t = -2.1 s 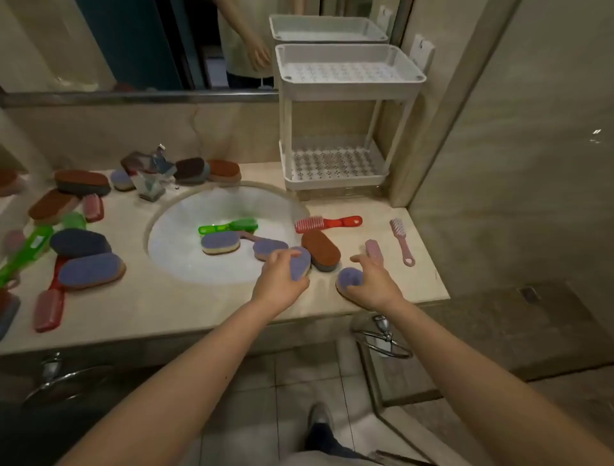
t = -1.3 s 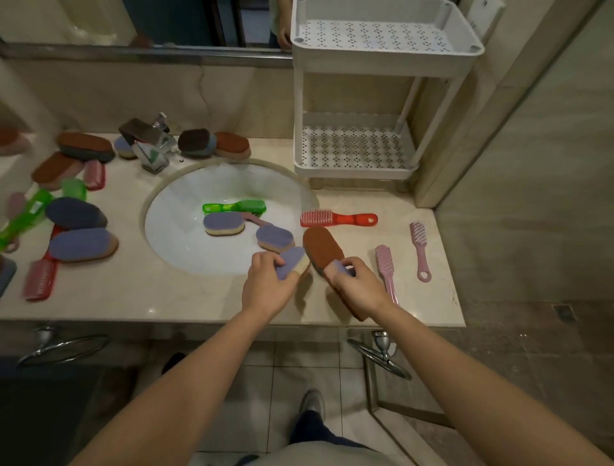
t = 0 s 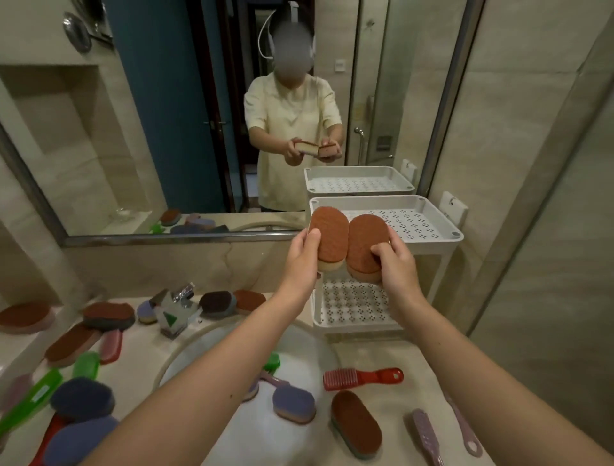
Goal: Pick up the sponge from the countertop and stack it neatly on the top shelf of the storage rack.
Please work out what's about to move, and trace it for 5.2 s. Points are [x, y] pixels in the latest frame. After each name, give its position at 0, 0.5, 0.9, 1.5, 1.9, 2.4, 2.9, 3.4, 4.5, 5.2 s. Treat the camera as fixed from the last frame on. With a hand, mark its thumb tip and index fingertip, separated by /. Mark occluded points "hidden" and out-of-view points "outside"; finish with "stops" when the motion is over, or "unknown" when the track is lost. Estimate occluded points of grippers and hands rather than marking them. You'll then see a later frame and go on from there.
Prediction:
yellow sponge with brown and purple faces: [329, 237] [348, 197] [344, 206] [334, 209] [333, 209] [332, 215] stops
pink sponge with brown and purple faces: [367, 247] [379, 205] [367, 216] [360, 213] stops
gray-blue sponge with brown top: [356, 423] [356, 423] [356, 423] [356, 423] [356, 423] [356, 423] [356, 423] [356, 423] [251, 404] [250, 424]
left hand: [315, 227]/[319, 226] [343, 202]/[329, 168] [356, 218]/[337, 189] [340, 222]/[337, 201] [345, 218]/[336, 204] [344, 221]/[334, 209] [328, 290]/[326, 264] [329, 403]/[325, 386] [258, 391]/[241, 389] [259, 405]/[236, 407]
right hand: [375, 246]/[378, 220] [384, 204]/[385, 192] [376, 211]/[369, 193] [360, 225]/[366, 207] [358, 225]/[364, 217] [369, 216]/[361, 211] [359, 297]/[350, 287] [357, 405]/[357, 374] [278, 388]/[283, 380] [290, 415]/[281, 381]

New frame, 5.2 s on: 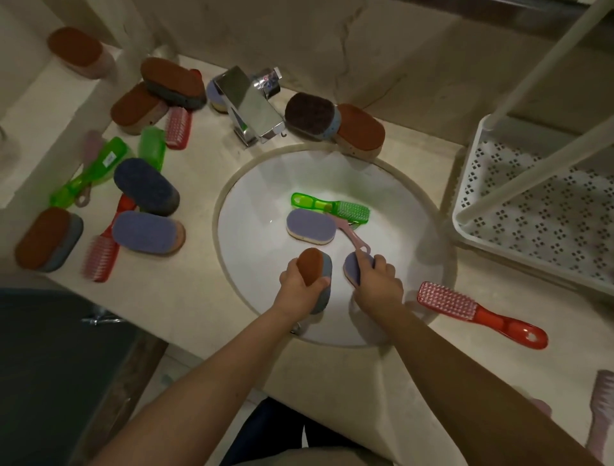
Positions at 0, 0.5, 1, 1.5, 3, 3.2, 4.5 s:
gray-blue sponge with brown top: [314, 277] [310, 261] [317, 238] [351, 267] outside outside outside
beige sponge with brown and purple faces: [357, 269] [347, 260] [366, 237] [418, 279] outside outside outside
left hand: [328, 276]/[303, 259] [324, 257]/[298, 250] [338, 243]/[303, 220] [388, 313]/[345, 202] outside outside unknown
right hand: [359, 288]/[362, 249] [367, 244]/[349, 239] [377, 247]/[373, 227] [387, 341]/[426, 273] outside outside outside

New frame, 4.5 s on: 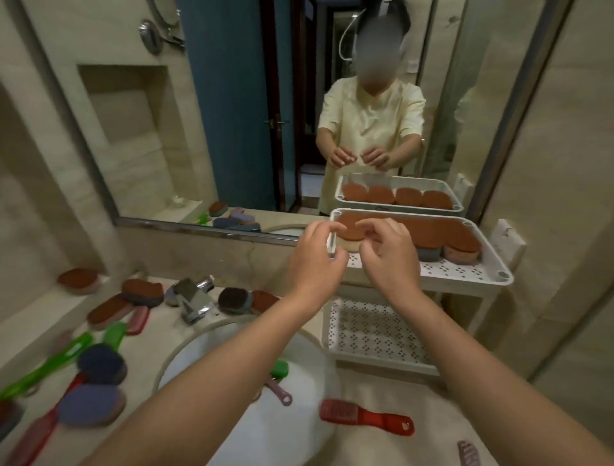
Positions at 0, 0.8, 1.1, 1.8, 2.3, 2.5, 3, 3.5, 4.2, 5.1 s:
gray sponge with dark and brown faces: [235, 300] [235, 300] [235, 300] [237, 301] [253, 283] [248, 270] [257, 238] [353, 241] [378, 257] [381, 251]
pink sponge with brown top: [264, 302] [264, 302] [264, 302] [259, 300] [267, 274] [266, 258] [273, 221] [393, 223] [424, 259] [441, 267]
left hand: [341, 244]/[347, 228] [245, 309]/[239, 289] [245, 312]/[236, 287] [243, 311]/[245, 285] [258, 287]/[249, 262] [258, 270]/[243, 249] [268, 244]/[240, 220] [364, 246]/[350, 232] [367, 253]/[374, 249] [290, 275]/[298, 263]
right hand: [367, 238]/[354, 226] [266, 301]/[261, 284] [262, 306]/[263, 288] [260, 311]/[266, 291] [264, 279]/[280, 266] [264, 264]/[280, 252] [266, 221]/[290, 208] [385, 232]/[407, 209] [440, 262]/[422, 253] [320, 274]/[309, 251]

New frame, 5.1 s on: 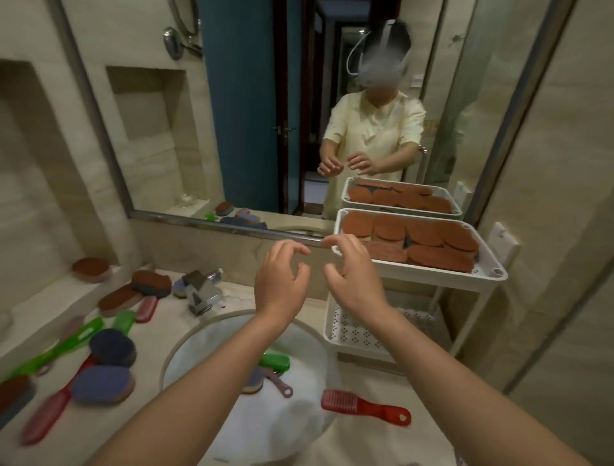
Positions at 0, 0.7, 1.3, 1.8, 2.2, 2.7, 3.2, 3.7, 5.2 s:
peach sponge with purple and brown faces: [103, 384] [103, 384] [103, 384] [97, 388] [134, 384] [200, 373] [208, 385] [204, 373] [290, 215]
yellow sponge with brown and purple faces: [252, 380] [252, 380] [252, 380] [252, 380] [252, 380] [252, 380] [236, 379] [240, 366] [320, 216]
left hand: [301, 263]/[310, 253] [138, 335]/[145, 324] [72, 393]/[72, 383] [81, 395]/[82, 395] [120, 351]/[130, 375] [193, 352]/[189, 363] [205, 364]/[202, 375] [203, 356]/[198, 362] [287, 204]/[287, 209]
right hand: [330, 263]/[320, 242] [175, 323]/[168, 302] [106, 373]/[115, 351] [108, 378]/[116, 375] [141, 363]/[133, 361] [224, 357]/[219, 351] [233, 377]/[237, 365] [232, 353]/[239, 366] [319, 203]/[344, 193]

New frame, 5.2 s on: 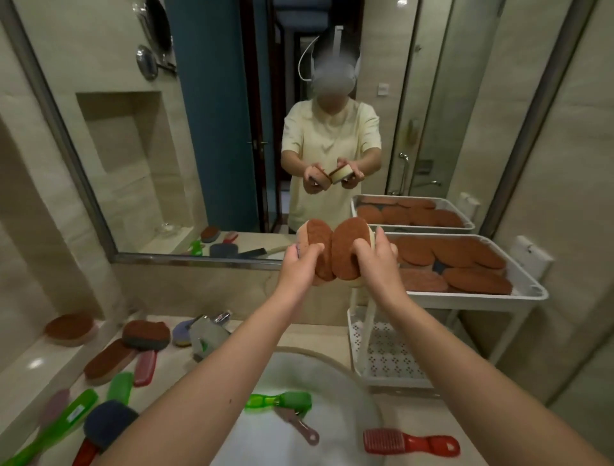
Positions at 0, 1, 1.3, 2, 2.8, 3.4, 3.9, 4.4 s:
peach sponge with purple and brown faces: [316, 250] [386, 233] [385, 233] [380, 236] stops
yellow sponge with brown and purple faces: [351, 249] [423, 228] [419, 232] [418, 237] stops
left hand: [320, 243]/[317, 246] [386, 230]/[372, 211] [385, 227]/[376, 211] [393, 248]/[376, 225] [389, 246]/[371, 229] [276, 319]/[274, 298] [145, 396]/[143, 375] outside
right hand: [357, 239]/[376, 223] [411, 243]/[423, 217] [410, 245]/[426, 218] [418, 250]/[427, 228] [414, 249]/[419, 227] [299, 306]/[291, 289] [172, 377]/[161, 361] [37, 463]/[30, 444]

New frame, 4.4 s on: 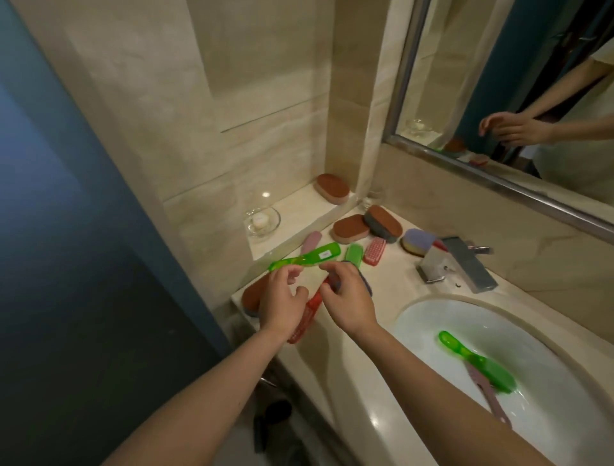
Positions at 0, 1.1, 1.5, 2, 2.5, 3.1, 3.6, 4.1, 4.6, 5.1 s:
blue sponge with brown top: [254, 295] [311, 267] [322, 261] [404, 252] outside outside hidden hidden outside outside
dark blue sponge with brown face: [363, 282] [341, 274] [356, 267] [435, 263] outside outside hidden hidden outside outside
left hand: [303, 288]/[305, 271] [320, 275]/[299, 251] [333, 265]/[310, 246] [421, 259]/[394, 233] outside/[604, 210] outside unknown
right hand: [324, 284]/[321, 266] [335, 286]/[350, 261] [355, 269]/[363, 264] [464, 256]/[457, 245] outside outside unknown

